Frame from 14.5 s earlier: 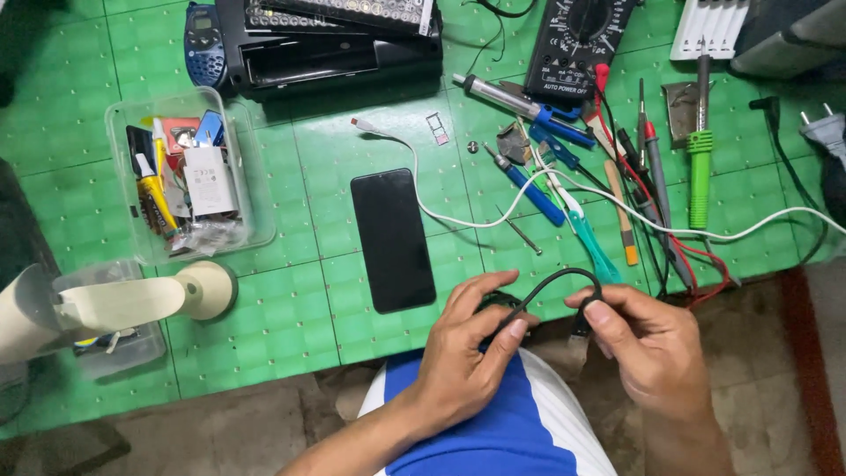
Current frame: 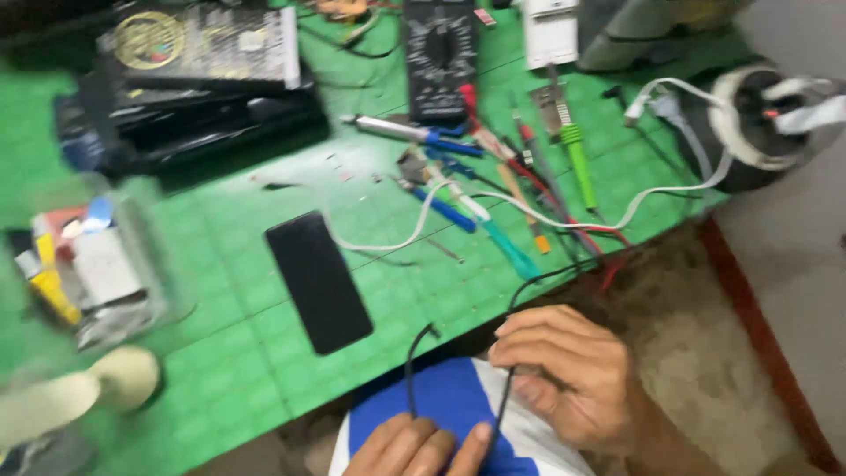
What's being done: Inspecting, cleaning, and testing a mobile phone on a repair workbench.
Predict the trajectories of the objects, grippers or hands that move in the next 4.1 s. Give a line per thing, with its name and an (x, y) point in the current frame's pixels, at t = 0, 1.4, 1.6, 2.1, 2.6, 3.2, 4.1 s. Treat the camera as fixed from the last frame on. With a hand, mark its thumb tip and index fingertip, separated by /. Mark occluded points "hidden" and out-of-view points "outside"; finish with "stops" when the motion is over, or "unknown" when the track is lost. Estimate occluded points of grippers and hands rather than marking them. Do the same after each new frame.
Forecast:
black USB cable: (510, 370) (444, 357) (444, 353) (408, 353) (406, 327) (411, 332) (360, 291)
black smartphone: (319, 282) (319, 282) (319, 282) (319, 282) (319, 282) (321, 277) (258, 251)
left hand: (468, 428)/(488, 423) (401, 401)/(418, 388) (368, 352)/(371, 336) (380, 336)/(384, 342) (288, 313)/(248, 284) (320, 283)/(309, 269) (242, 249)/(248, 245)
right hand: (521, 386)/(497, 365) (419, 281)/(422, 300) (423, 286)/(422, 303) (410, 344)/(402, 339) (371, 266)/(368, 285) (369, 270)/(366, 289) (352, 298)/(345, 304)

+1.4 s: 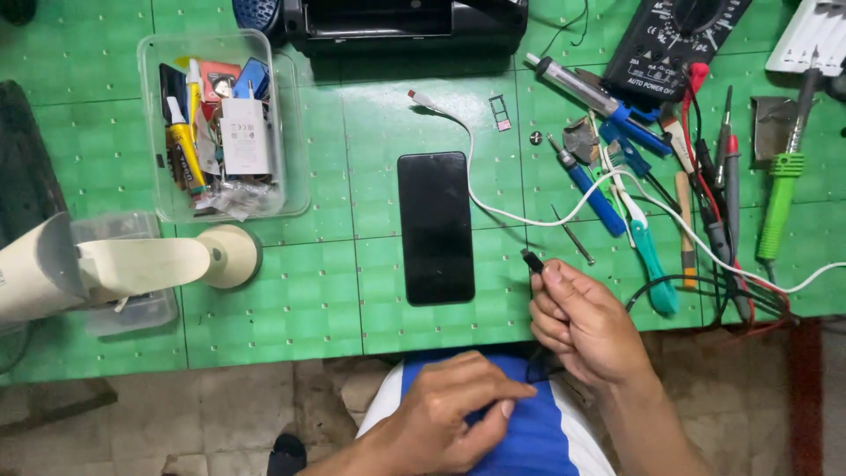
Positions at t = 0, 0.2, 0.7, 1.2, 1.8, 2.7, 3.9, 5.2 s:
black USB cable: (539, 357) (538, 353) (514, 343) (518, 314) (521, 321) (490, 261) (457, 249) (464, 258)
black smartphone: (436, 227) (436, 227) (436, 227) (436, 227) (438, 227) (392, 179) (394, 171) (399, 179)
left hand: (513, 397)/(535, 391) (490, 333)/(496, 316) (514, 323)/(510, 328) (417, 259)/(372, 211) (442, 235)/(428, 214) (381, 172)/(385, 169) (387, 171)/(378, 149) (399, 186)/(381, 159)
right hand: (544, 270)/(539, 292) (545, 277)/(537, 294) (521, 336)/(510, 325) (508, 239)/(494, 257) (503, 242)/(490, 260) (492, 269)/(474, 271) (454, 255)/(447, 267) (461, 266)/(455, 273)

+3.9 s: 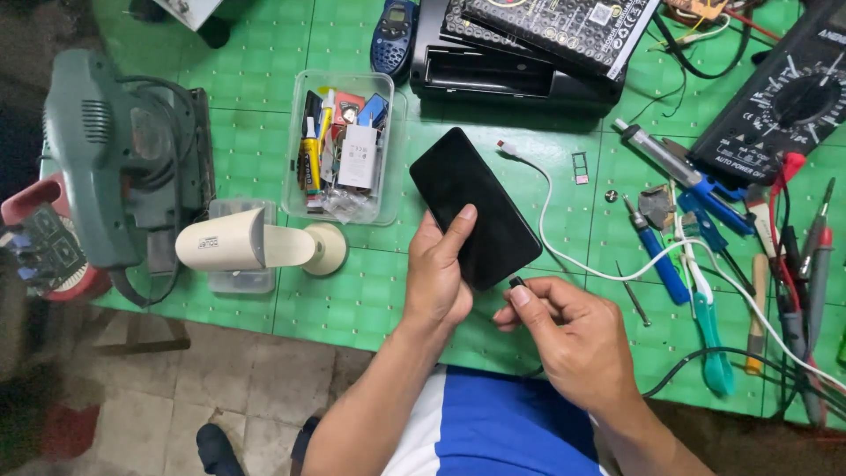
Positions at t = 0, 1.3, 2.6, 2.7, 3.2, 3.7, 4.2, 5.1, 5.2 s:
black USB cable: (520, 287) (524, 292) (507, 346) stops
black smartphone: (476, 208) (479, 215) (482, 217) (482, 216) (483, 218) stops
left hand: (471, 208)/(466, 187) (479, 223)/(467, 195) (434, 221)/(476, 193) (433, 221)/(474, 190) (433, 221)/(474, 190) (432, 219)/(476, 191) (432, 221)/(473, 190) (455, 221)/(478, 197) (488, 234)/(484, 198)
right hand: (516, 292)/(507, 300) (520, 302)/(512, 307) (590, 304)/(568, 301) (589, 305)/(570, 300) (589, 305)/(570, 302) (588, 304)/(569, 301) (588, 305)/(569, 300) (583, 305)/(567, 300) (583, 305)/(582, 283)

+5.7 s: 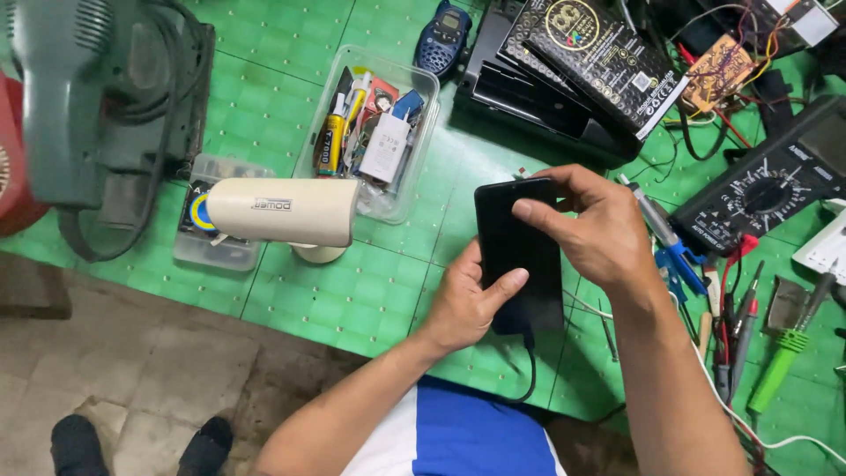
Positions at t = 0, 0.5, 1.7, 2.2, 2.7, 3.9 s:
black smartphone: (521, 257) (522, 260) (503, 256) (497, 255) (487, 245) (511, 270)
left hand: (525, 270)/(518, 244) (524, 275)/(520, 254) (472, 240)/(498, 237) (467, 247)/(486, 241) (457, 230)/(477, 231) (462, 248)/(507, 242)
right hand: (519, 207)/(531, 177) (504, 203)/(530, 194) (515, 248)/(541, 207) (517, 308)/(539, 253) (519, 317)/(533, 295) (531, 210)/(542, 191)

